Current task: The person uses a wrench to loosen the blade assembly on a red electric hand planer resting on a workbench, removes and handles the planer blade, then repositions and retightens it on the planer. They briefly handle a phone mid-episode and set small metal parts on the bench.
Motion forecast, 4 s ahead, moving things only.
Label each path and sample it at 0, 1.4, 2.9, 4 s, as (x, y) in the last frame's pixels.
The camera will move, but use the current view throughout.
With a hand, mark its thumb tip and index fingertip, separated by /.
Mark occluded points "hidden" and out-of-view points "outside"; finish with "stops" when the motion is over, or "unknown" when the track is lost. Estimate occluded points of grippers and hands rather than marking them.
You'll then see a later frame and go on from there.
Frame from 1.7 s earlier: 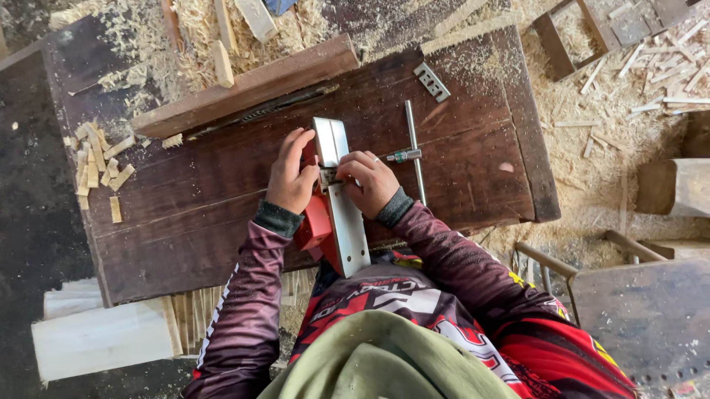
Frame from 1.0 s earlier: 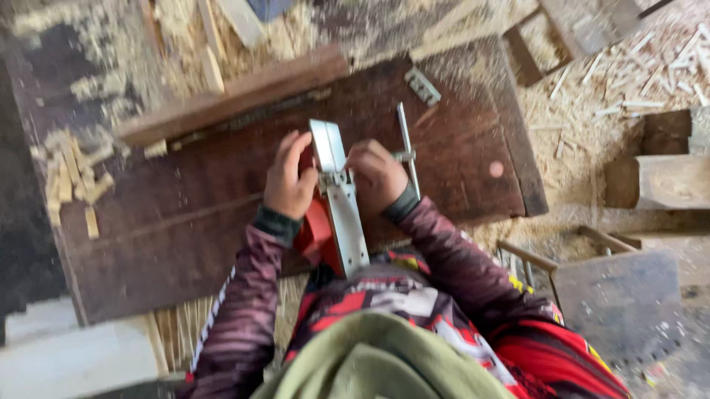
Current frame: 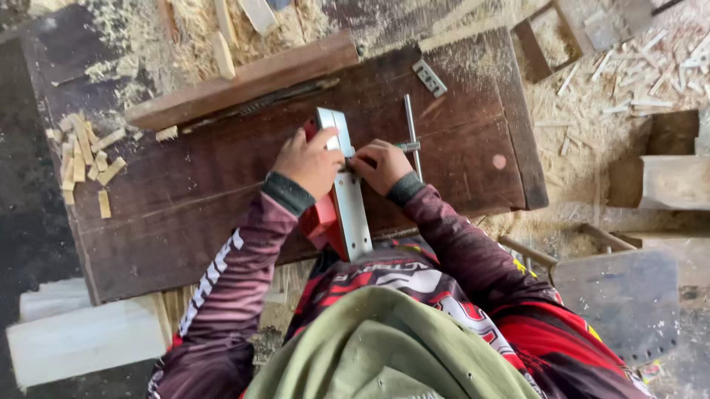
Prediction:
slotted metal planer blade: hidden (336, 178) (373, 103) (406, 85)
left hand: (333, 163)/(336, 159) (338, 206)/(321, 174) (324, 183)/(307, 154) (322, 175)/(320, 179)
right hand: (353, 160)/(357, 158) (358, 193)/(351, 185) (386, 112)/(386, 106) (359, 186)/(341, 172)

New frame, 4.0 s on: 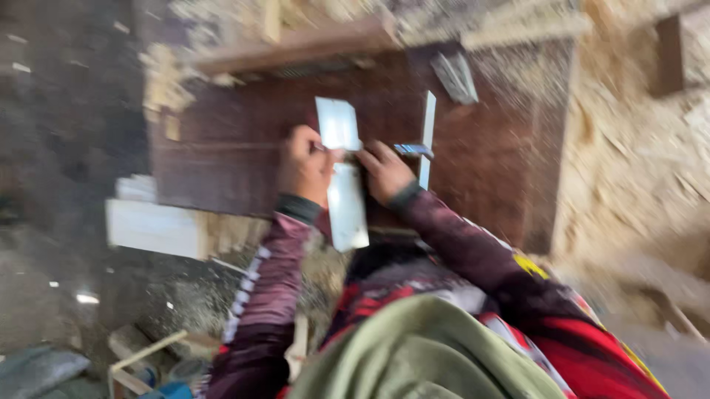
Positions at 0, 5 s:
red electric hand planer: (341, 175) (317, 150)

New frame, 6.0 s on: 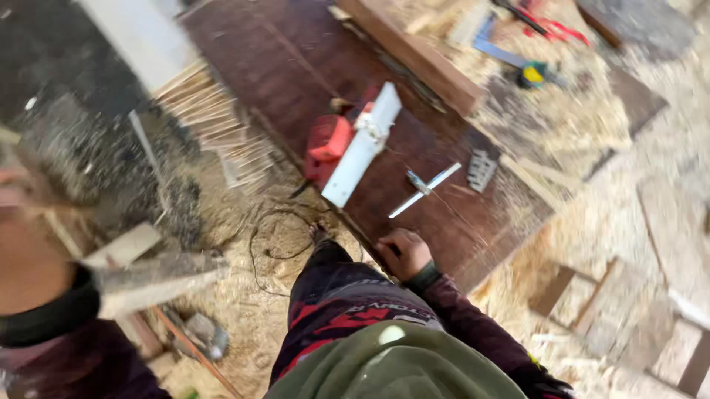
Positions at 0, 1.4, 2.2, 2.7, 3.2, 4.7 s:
slotted metal planer blade: (484, 172) (492, 181) (508, 169) (500, 164) (507, 218) (497, 241)
slotted metal planer blade: (476, 170) (491, 182) (507, 170) (500, 165) (509, 227) (560, 279)
left hand: (118, 170)/(81, 145) (482, 208)/(484, 165) (488, 179)/(507, 162) (482, 165)/(505, 143) (484, 222)/(507, 200) (479, 246)/(487, 230)
right hand: (381, 247)/(385, 243) (420, 253)/(423, 248) (419, 254)/(420, 247) (430, 249)/(430, 243) (491, 232)/(486, 231) (560, 283)/(548, 284)

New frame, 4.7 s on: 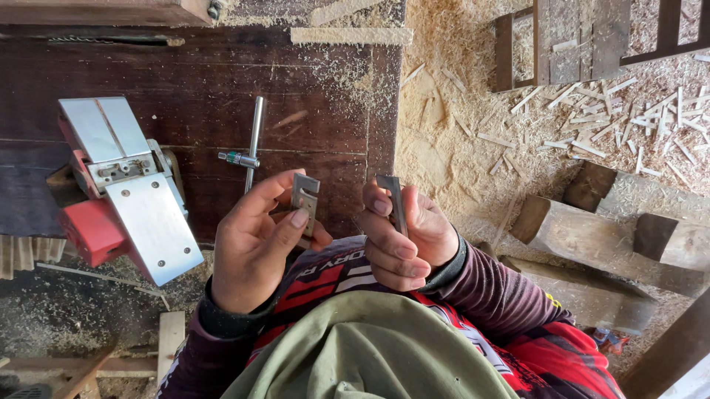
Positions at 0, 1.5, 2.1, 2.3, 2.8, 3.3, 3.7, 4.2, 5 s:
slotted metal planer blade: (304, 203) hidden hidden hidden hidden hidden hidden hidden (252, 260)
slotted metal planer blade: (393, 203) (415, 183) (399, 179) (369, 204) (271, 237) (104, 288) (93, 320) (127, 298) (347, 205)
left hand: (300, 217)/(302, 175) outside/(303, 358) outside outside outside outside outside outside (263, 266)/(255, 240)
right hand: (408, 187)/(390, 211) (441, 182)/(393, 198) (414, 151)/(382, 189) (374, 193)/(351, 220) (242, 236)/(246, 255) (32, 317)/(66, 324) (34, 360)/(60, 364) (82, 335)/(103, 335) (315, 228)/(324, 208)

